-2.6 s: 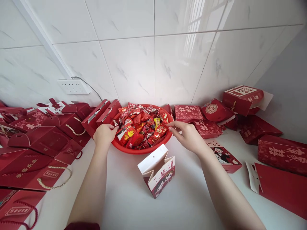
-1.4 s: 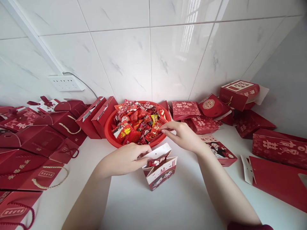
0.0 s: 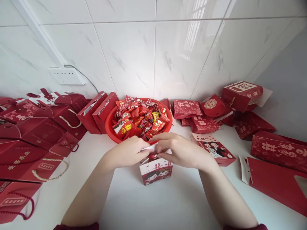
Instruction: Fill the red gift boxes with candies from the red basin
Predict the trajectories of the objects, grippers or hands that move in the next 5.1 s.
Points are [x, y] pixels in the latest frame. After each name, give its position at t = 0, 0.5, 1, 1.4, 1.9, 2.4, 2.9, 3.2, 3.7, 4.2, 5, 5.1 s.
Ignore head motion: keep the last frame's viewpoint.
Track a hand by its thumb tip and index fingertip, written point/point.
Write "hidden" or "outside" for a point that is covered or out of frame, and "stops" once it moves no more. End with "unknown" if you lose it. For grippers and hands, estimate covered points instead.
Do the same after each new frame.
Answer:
red and white candy packet: hidden hidden hidden [142, 117] [157, 123] [153, 132] [154, 131] [140, 124] [116, 119] hidden hidden hidden
left hand: [152, 149]/[141, 159] [139, 130]/[141, 135] [140, 135]/[142, 138] [133, 121]/[133, 121] [142, 129]/[145, 127] [151, 135]/[148, 132] [154, 135]/[151, 130] [144, 126]/[143, 119] [120, 124]/[117, 118] [123, 123]/[118, 118] [145, 126]/[143, 129] [144, 126]/[142, 129]
right hand: [159, 154]/[160, 159] [161, 144]/[163, 150] [165, 139]/[161, 143] [162, 126]/[160, 126] [160, 125]/[157, 125] [154, 137]/[153, 132] [156, 136]/[155, 132] [160, 129]/[158, 127] [159, 126]/[156, 127] [148, 129]/[146, 128] [147, 121]/[150, 122] [146, 125]/[149, 123]

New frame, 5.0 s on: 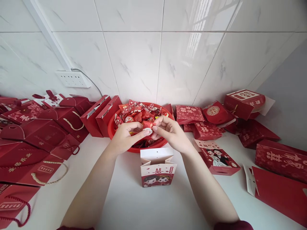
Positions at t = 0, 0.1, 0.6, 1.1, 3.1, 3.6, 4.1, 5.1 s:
red and white gift box with cartoon couple: [158, 170] [158, 170] [158, 170] [159, 172] [163, 184] [161, 182] [161, 180] [159, 176]
red candy packet with white label: [149, 130] [149, 128] [157, 133] [168, 150] [159, 185] [157, 182] hidden hidden
left hand: [150, 131]/[147, 134] [149, 131]/[147, 134] [154, 143]/[152, 139] [157, 170]/[161, 165] [156, 187]/[163, 185] [154, 185]/[161, 179] unknown
right hand: [153, 127]/[155, 127] [152, 130]/[154, 129] [157, 138]/[157, 135] [175, 153]/[168, 151] [159, 136]/[157, 136] [152, 125]/[151, 124] [152, 133]/[150, 130] [175, 163]/[175, 146]

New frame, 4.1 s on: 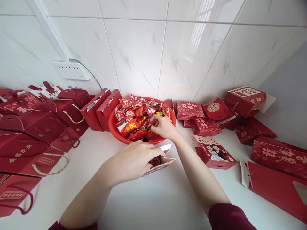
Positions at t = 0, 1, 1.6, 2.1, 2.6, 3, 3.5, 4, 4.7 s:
red and white gift box with cartoon couple: [161, 172] [160, 168] [168, 178] [176, 181] [176, 186] [183, 216] [88, 154] [88, 136] [86, 136]
right hand: [152, 127]/[151, 124] [176, 156]/[176, 140] [177, 198]/[186, 168] [187, 184]/[185, 175] [192, 189]/[186, 182] [196, 206]/[190, 208] [192, 187]/[197, 170] [192, 184]/[195, 167] [189, 184]/[187, 169]

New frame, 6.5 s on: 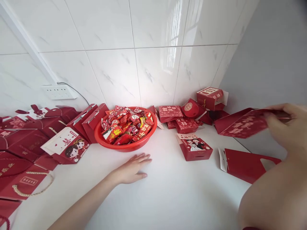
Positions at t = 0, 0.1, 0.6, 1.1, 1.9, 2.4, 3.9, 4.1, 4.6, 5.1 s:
red floral gift box with gold characters: [245, 123] [216, 119] [156, 167] [151, 171] [149, 172] [147, 170] stops
left hand: [147, 175]/[153, 162] [145, 174]/[151, 164] [140, 156]/[151, 150] [139, 171]/[143, 178] [142, 163]/[148, 169] [142, 156]/[135, 166] [133, 159]/[149, 157] [133, 158]/[149, 155] stops
right hand: [266, 119]/[261, 112] [247, 116]/[236, 115] [169, 155]/[162, 161] [161, 166]/[160, 169] [157, 158]/[151, 162] [155, 158]/[149, 158] [159, 153]/[149, 158] [155, 147]/[152, 154] [155, 148]/[153, 156] [156, 149]/[153, 156]

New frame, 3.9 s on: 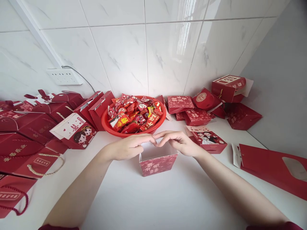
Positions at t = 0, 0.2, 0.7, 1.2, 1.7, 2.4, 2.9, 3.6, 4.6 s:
red and yellow candy packet: [122, 121] [122, 121] [122, 121] [122, 121] [122, 121] [122, 121] [120, 123] [110, 105] hidden
left hand: [141, 148]/[158, 147] [142, 146]/[158, 144] [142, 146]/[159, 143] [142, 146]/[158, 144] [142, 145]/[156, 146] [122, 126]/[118, 116] [127, 126]/[122, 125] [111, 107]/[109, 109] [119, 127]/[120, 122]
right hand: [170, 142]/[160, 147] [165, 137]/[162, 143] stops

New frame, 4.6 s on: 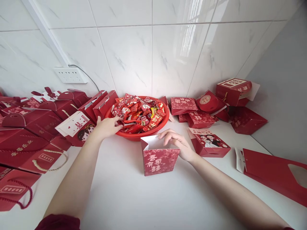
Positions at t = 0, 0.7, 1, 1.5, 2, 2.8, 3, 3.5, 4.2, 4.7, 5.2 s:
small shiny red candy: hidden hidden hidden [119, 115] [159, 142] hidden hidden hidden hidden hidden hidden
left hand: [122, 126]/[123, 121] [125, 127]/[127, 128] [120, 121]/[126, 117] [124, 113]/[118, 122] [157, 142]/[147, 151] [123, 121]/[129, 119] [109, 120]/[113, 120] [115, 124]/[115, 125] [120, 129]/[119, 129] [123, 126]/[123, 125] [144, 142]/[153, 142]
right hand: [168, 138]/[166, 147] [168, 138]/[166, 147] [169, 138]/[166, 147] [169, 139]/[166, 147] [169, 138]/[166, 147] [169, 139]/[165, 147] [169, 138]/[165, 147] [168, 138]/[165, 147] [168, 138]/[164, 147] [167, 138]/[164, 147] [166, 137]/[162, 141]

